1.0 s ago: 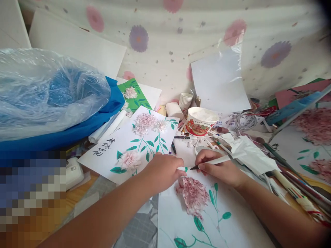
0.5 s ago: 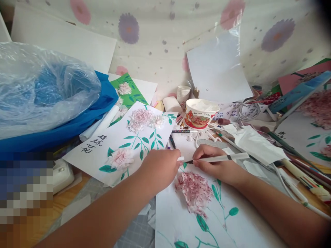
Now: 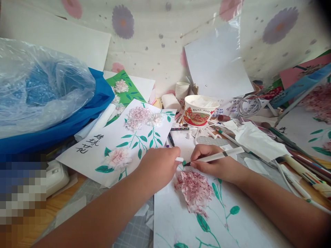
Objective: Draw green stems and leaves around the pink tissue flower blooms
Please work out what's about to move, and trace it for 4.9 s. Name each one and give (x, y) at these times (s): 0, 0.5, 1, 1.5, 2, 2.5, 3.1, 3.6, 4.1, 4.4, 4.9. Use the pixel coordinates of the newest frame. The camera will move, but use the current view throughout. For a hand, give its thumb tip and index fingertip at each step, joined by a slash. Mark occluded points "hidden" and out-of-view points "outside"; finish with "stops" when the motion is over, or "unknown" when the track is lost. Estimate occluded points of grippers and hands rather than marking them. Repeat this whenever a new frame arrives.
white brush pen with black tip: (215, 157) (215, 156) (217, 153) (216, 155) (215, 154) (217, 157) (249, 141) (272, 182) (267, 183) (262, 185) (262, 187)
right hand: (192, 165)/(196, 166) (192, 162)/(195, 165) (194, 156)/(198, 159) (193, 161)/(195, 164) (194, 159)/(197, 163) (193, 163)/(196, 166) (215, 140)/(219, 144) (232, 181)/(235, 181) (231, 183)/(237, 185) (226, 186)/(233, 190) (226, 189)/(232, 195)

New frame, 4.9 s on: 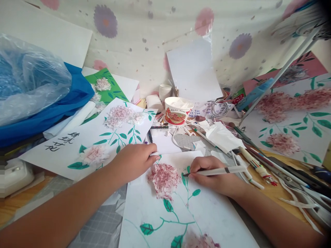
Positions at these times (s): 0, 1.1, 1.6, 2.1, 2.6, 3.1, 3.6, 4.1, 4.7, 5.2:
white brush pen with black tip: (215, 172) (216, 171) (218, 168) (218, 171) (219, 171) (222, 163) (220, 172) (226, 163) (218, 176) (224, 167)
right hand: (190, 177)/(195, 180) (190, 177)/(195, 179) (192, 175)/(196, 176) (192, 178)/(196, 180) (193, 179)/(198, 180) (196, 171)/(201, 172) (193, 180)/(198, 183) (198, 165)/(203, 168) (192, 184)/(196, 185) (198, 168)/(201, 170)

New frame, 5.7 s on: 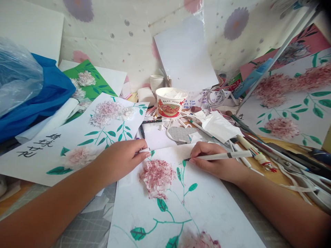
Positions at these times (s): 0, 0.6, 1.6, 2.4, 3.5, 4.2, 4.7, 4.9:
white brush pen with black tip: (218, 156) (220, 158) (217, 158) (221, 153) (226, 173) (225, 165) (225, 163) (225, 160)
right hand: (192, 160)/(194, 162) (192, 165)/(195, 166) (191, 162)/(193, 163) (194, 158)/(199, 160) (194, 187)/(206, 189) (198, 181)/(212, 181) (200, 178)/(214, 176) (200, 176)/(213, 177)

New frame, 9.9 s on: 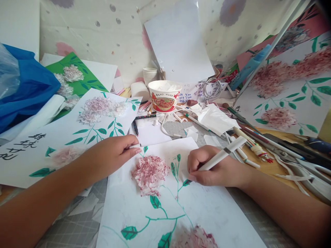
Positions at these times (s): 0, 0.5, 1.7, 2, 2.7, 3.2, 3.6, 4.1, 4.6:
white brush pen with black tip: (218, 158) (219, 160) (219, 159) (218, 159) (218, 150) (220, 158) (217, 151) (222, 150) (232, 152)
left hand: (140, 150)/(134, 153) (140, 149)/(134, 153) (141, 148)/(134, 152) (140, 148)/(134, 153) (140, 149)/(135, 152) (138, 147)/(135, 150) (131, 149)/(128, 152) (132, 145)/(131, 146) (133, 146)/(129, 150)
right hand: (189, 180)/(201, 178) (189, 181)/(200, 180) (189, 179)/(201, 179) (188, 177)/(201, 178) (191, 157)/(188, 152) (187, 157)/(184, 153) (187, 153)/(183, 151) (191, 153)/(186, 151) (195, 152)/(186, 152)

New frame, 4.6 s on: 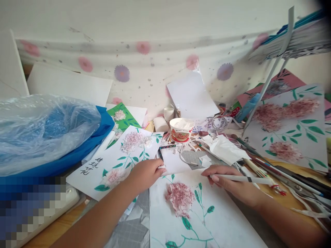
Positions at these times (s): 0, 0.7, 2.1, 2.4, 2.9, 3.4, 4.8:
white brush pen with black tip: (238, 178) (217, 172) (210, 181) (212, 181) (256, 150) (219, 173) (227, 208)
small white pen cap: (162, 167) (175, 175) (181, 186) (183, 188) (167, 165) (163, 167) (155, 166)
left hand: (164, 169)/(161, 173) (177, 179)/(173, 187) (182, 189)/(175, 197) (182, 190)/(176, 198) (169, 166)/(163, 176) (162, 168)/(166, 165) (160, 163)/(162, 166)
right hand: (211, 177)/(205, 177) (197, 175)/(194, 175) (191, 184)/(191, 185) (194, 186)/(192, 187) (244, 141)/(242, 145) (208, 165)/(201, 162) (211, 159)/(206, 153)

